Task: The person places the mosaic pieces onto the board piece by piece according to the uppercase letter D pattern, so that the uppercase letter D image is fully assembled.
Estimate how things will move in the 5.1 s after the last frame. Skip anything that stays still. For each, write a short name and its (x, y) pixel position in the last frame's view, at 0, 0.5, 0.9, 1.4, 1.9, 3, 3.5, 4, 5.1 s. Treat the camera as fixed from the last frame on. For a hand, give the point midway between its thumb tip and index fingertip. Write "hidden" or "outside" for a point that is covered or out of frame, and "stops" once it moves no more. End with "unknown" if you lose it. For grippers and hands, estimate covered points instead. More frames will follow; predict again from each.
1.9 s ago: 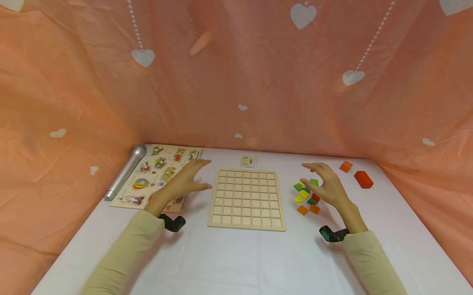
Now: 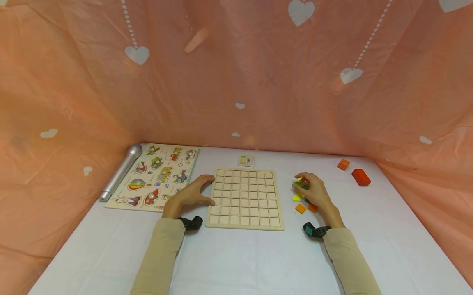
light green square tile: (296, 185) (296, 185) (295, 183) (270, 173) (240, 175) (228, 178) stops
right hand: (292, 183) (292, 184) (290, 182) (266, 174) (234, 178) (223, 180) (247, 170) (295, 168) (306, 177)

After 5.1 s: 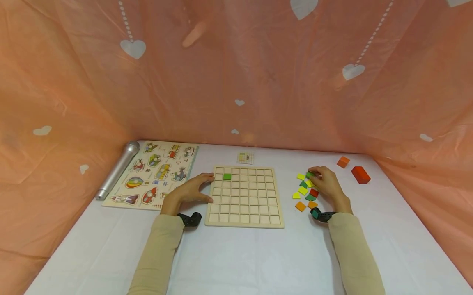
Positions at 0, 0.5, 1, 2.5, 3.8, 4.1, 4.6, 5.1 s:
light green square tile: (310, 175) (268, 165) (239, 176) stops
yellow quarter-circle tile: (301, 176) (301, 176) (301, 176) hidden (248, 175) (245, 176) stops
right hand: (306, 174) (265, 166) (235, 176) (293, 168) (242, 176) (239, 176) (240, 178) (256, 171)

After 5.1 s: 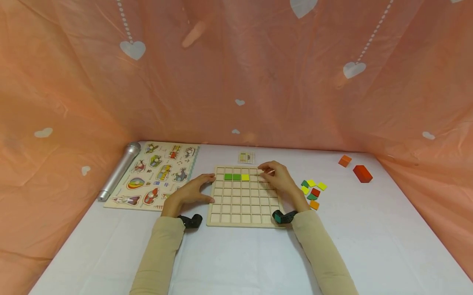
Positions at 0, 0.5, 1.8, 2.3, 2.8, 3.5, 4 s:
dark green quarter-circle tile: (305, 184) hidden (291, 174) (261, 177) (254, 182) stops
right hand: (257, 171) (296, 175) (286, 175) (256, 178) (249, 183) (259, 180) (301, 183)

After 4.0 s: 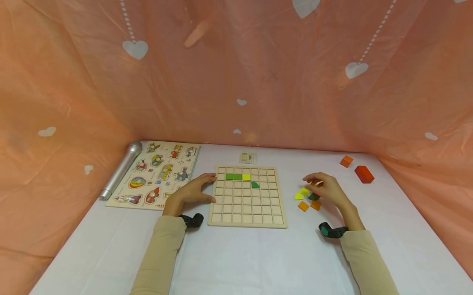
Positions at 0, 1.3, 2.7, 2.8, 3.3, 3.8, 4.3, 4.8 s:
red square tile: hidden (311, 184) (255, 192) stops
dark green quarter-circle tile: (313, 197) (313, 197) (313, 197) (313, 197) (313, 197) (312, 197) (312, 191) (276, 190)
right hand: (302, 184) (308, 186) (253, 194) (255, 192) (294, 184) (310, 198) (307, 193) (272, 192)

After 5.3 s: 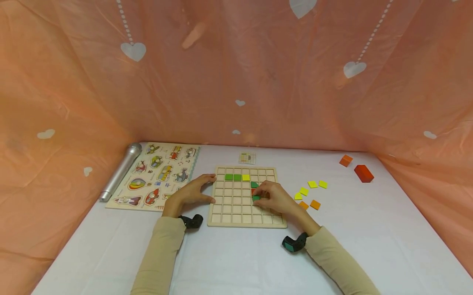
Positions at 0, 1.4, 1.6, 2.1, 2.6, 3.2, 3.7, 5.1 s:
yellow quarter-circle tile: (298, 196) (298, 196) (298, 195) (294, 195) (273, 195) (247, 208) stops
right hand: (251, 200) (297, 196) (295, 198) (289, 197) (268, 197) (242, 210) (242, 208) (313, 206)

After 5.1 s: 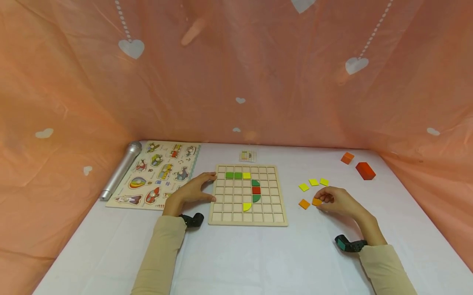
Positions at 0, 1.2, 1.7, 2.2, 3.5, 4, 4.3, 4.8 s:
orange square tile: (317, 202) (240, 206) stops
orange square tile: (305, 204) (305, 204) (305, 204) hidden (273, 194) (232, 202) (228, 207) (227, 207)
right hand: (315, 204) (237, 209) (236, 210) (276, 191) (271, 195) (230, 204) (225, 210) (225, 208)

